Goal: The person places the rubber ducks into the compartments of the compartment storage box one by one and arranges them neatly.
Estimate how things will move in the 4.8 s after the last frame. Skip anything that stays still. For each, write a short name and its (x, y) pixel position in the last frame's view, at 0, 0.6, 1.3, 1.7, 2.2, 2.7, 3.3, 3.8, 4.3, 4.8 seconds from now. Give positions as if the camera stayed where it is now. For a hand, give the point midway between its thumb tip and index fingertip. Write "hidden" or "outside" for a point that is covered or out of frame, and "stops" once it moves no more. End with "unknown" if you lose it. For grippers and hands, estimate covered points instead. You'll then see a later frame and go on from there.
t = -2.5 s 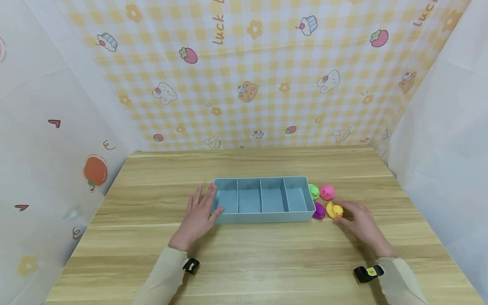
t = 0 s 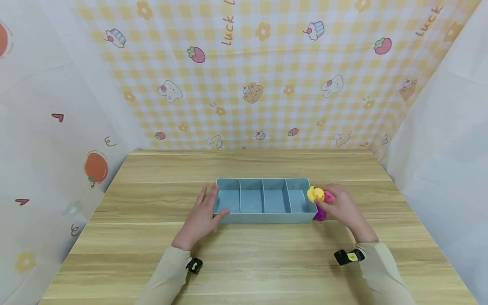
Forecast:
yellow rubber duck: (316, 195) (307, 191) (295, 189) (289, 190) (283, 190) (277, 189) (270, 189) (265, 189) (257, 188) (251, 190)
right hand: (314, 196) (306, 193) (294, 191) (287, 191) (281, 192) (275, 191) (268, 190) (263, 191) (254, 190) (247, 192)

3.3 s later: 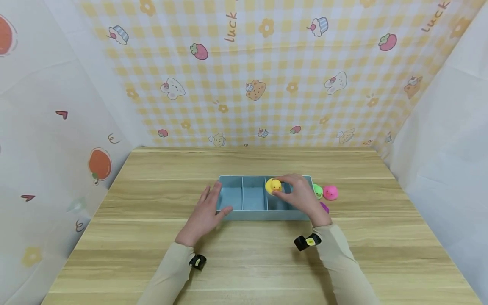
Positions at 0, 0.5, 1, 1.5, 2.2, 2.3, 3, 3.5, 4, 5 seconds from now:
yellow rubber duck: (273, 186) (268, 187) (260, 186) (254, 188) (241, 190) (238, 190) (230, 195) stops
right hand: (271, 188) (265, 188) (257, 188) (250, 190) (237, 192) (234, 193) (225, 197) (225, 199) (225, 200) (225, 196)

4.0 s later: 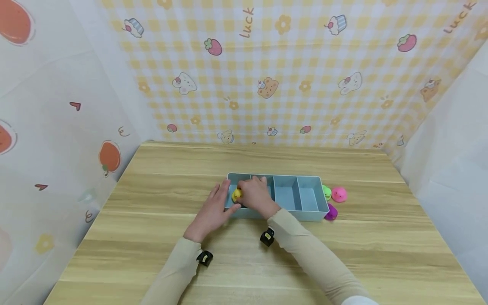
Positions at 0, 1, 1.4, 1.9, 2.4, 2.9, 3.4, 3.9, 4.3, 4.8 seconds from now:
right hand: (234, 198) (234, 194) (234, 193) (239, 192) (247, 193) (253, 193) (258, 195) (265, 195) (274, 195) (282, 197)

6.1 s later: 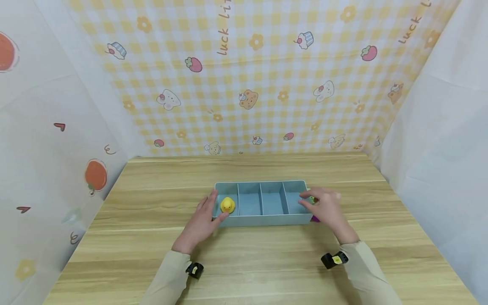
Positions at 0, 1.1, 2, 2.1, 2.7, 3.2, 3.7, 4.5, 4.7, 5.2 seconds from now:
purple rubber duck: (315, 219) (315, 219) (318, 211) (318, 210) (320, 204) (322, 199) (320, 194) (311, 191) (307, 190) (298, 186)
right hand: (298, 201) (314, 214) (317, 213) (318, 212) (322, 207) (325, 201) (322, 196) (314, 194) (309, 192) (300, 189)

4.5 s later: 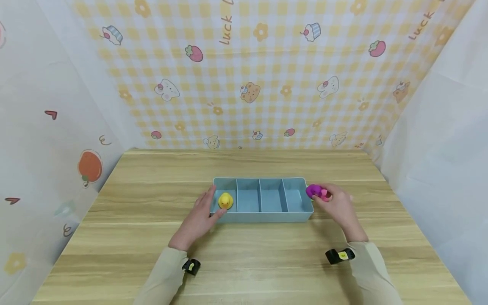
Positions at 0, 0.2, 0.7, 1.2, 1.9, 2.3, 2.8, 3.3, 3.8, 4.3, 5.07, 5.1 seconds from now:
purple rubber duck: (313, 191) (309, 190) (301, 185) (294, 186) (281, 188) (273, 190) (264, 190) (255, 191) (248, 192) (247, 193) (247, 197) (248, 197)
right hand: (314, 193) (310, 191) (301, 188) (293, 187) (280, 189) (271, 191) (262, 192) (253, 193) (245, 195) (244, 196) stops

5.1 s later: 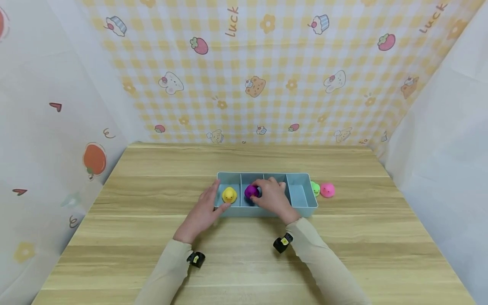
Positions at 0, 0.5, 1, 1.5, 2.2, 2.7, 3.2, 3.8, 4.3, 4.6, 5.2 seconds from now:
right hand: (248, 195) (248, 196) (247, 197) (248, 197) (249, 194) (256, 191) (270, 188) (293, 184) (313, 186) (321, 187) (325, 188)

